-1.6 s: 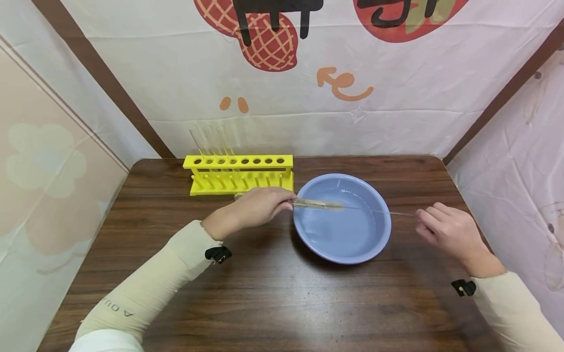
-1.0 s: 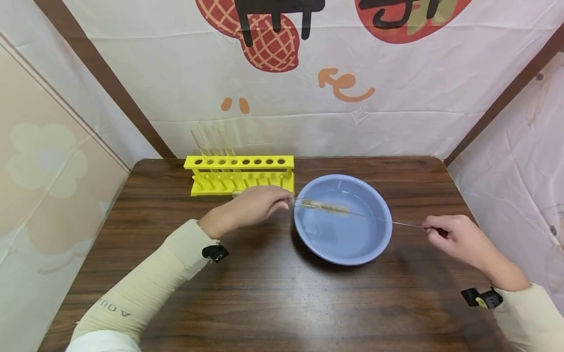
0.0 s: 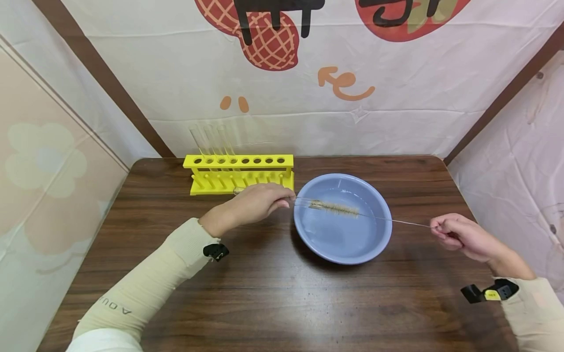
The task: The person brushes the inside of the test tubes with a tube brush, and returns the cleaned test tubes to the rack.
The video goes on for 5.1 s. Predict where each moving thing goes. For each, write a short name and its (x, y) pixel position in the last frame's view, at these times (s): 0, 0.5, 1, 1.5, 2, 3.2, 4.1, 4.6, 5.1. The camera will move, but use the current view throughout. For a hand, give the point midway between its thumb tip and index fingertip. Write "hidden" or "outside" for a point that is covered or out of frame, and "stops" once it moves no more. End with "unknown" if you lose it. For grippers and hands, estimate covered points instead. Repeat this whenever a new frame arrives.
wire-handled tube brush: (372, 216) (385, 217) (383, 230) (381, 231) (380, 231) (378, 232) stops
clear glass test tube: (278, 197) (266, 194) (240, 170) (168, 148) (158, 132) (185, 149) (190, 156) stops
left hand: (281, 201) (270, 196) (243, 170) (167, 130) (151, 114) (180, 141) (180, 149) (184, 148) (191, 146)
right hand: (430, 236) (439, 238) (432, 245) (430, 251) stops

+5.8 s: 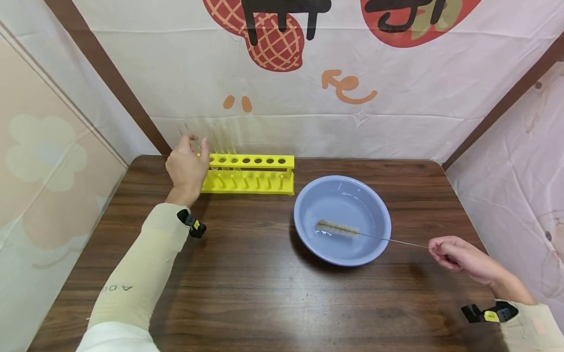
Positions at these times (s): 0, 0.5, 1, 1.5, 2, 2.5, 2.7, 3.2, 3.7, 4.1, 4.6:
wire-handled tube brush: (375, 237) (374, 235) (376, 232) (382, 216) (388, 213) (389, 215) (386, 217) (381, 219) (376, 218) (373, 211) (358, 207)
clear glass test tube: (204, 152) (200, 145) (193, 134) (181, 135) (226, 164) (258, 193) (264, 194) (272, 199) (274, 195) (277, 195) (282, 198)
left hand: (190, 138) (185, 134) (182, 124) (173, 120) (230, 161) (269, 193) (273, 196) (282, 202) (282, 199) (286, 196) (291, 199)
right hand: (425, 256) (421, 255) (424, 249) (431, 244) (438, 241) (441, 241) (438, 241) (435, 243) (422, 239) (418, 230) (406, 220)

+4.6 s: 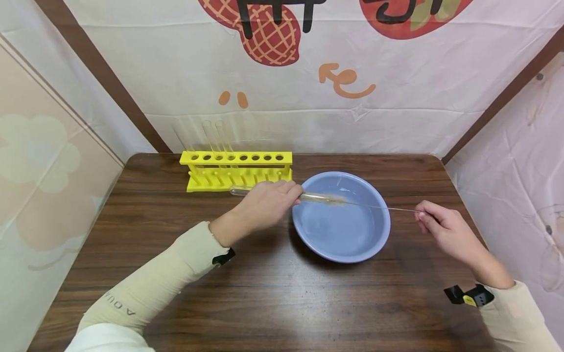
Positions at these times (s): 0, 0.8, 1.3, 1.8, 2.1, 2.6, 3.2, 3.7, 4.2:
wire-handled tube brush: (357, 204) (328, 201) (314, 199) (311, 197) (313, 196) (314, 199) (325, 202) (344, 204) (359, 204)
clear glass test tube: (279, 196) (293, 197) (296, 197) (296, 195) (298, 193) (298, 196) (292, 197) (287, 196) (282, 194)
left hand: (289, 197) (303, 202) (305, 200) (306, 199) (307, 198) (307, 199) (300, 201) (297, 200) (290, 197)
right hand: (406, 216) (372, 212) (359, 211) (362, 212) (362, 209) (364, 215) (375, 220) (398, 217) (415, 219)

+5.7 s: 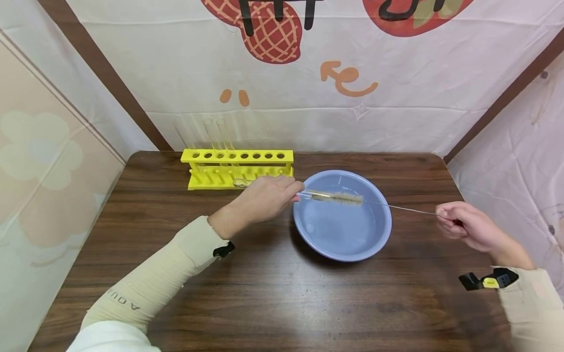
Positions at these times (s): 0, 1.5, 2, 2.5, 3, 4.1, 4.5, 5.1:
wire-handled tube brush: (376, 203) (381, 203) (368, 201) (351, 198) (329, 196) (314, 198) stops
clear glass test tube: (283, 190) (279, 190) (283, 191) (286, 190) (294, 192) stops
left hand: (290, 195) (288, 194) (292, 194) (293, 194) (302, 197) (308, 199) (309, 199) (303, 199)
right hand: (437, 222) (434, 205) (419, 204) (400, 203) (375, 204) (364, 221) (366, 222) (365, 213)

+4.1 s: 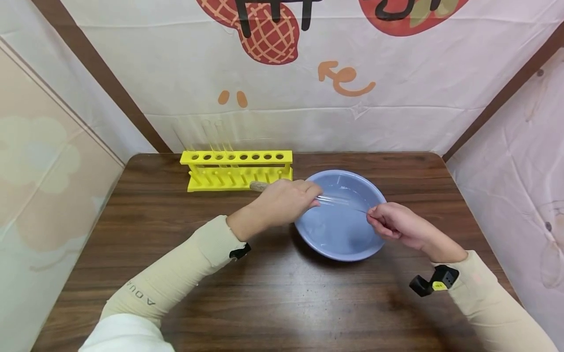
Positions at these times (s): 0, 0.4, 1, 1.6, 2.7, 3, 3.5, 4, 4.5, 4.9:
wire-handled tube brush: (313, 198) (314, 197) (314, 198) (326, 201) (346, 204) (354, 206) (360, 207) (367, 207) (372, 208) (375, 208)
clear glass test tube: (299, 195) (299, 194) (296, 195) (293, 196) (283, 197) (279, 197) stops
left hand: (307, 199) (308, 199) (303, 199) (299, 201) (291, 200) (287, 202) stops
right hand: (363, 220) (365, 221) (364, 213) (382, 213) (406, 217) (413, 220) (420, 220) (422, 218) (423, 216) (427, 215)

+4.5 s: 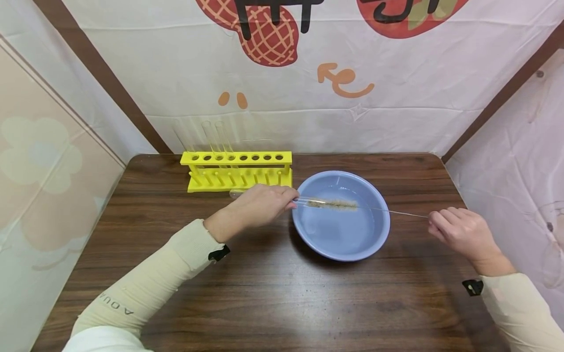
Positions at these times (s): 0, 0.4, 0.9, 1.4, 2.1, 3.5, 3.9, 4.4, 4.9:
wire-handled tube brush: (371, 208) (374, 208) (376, 208) (379, 208) (367, 204) (316, 201) (306, 197) (301, 197) (301, 198)
clear glass test tube: (278, 198) (276, 199) (276, 200) (277, 199) (279, 195) (290, 198) stops
left hand: (285, 203) (284, 204) (283, 204) (284, 202) (287, 199) (298, 202) (296, 199) stops
right hand: (422, 216) (426, 215) (428, 215) (430, 217) (424, 211) (358, 206) (351, 204) (351, 212) (348, 212)

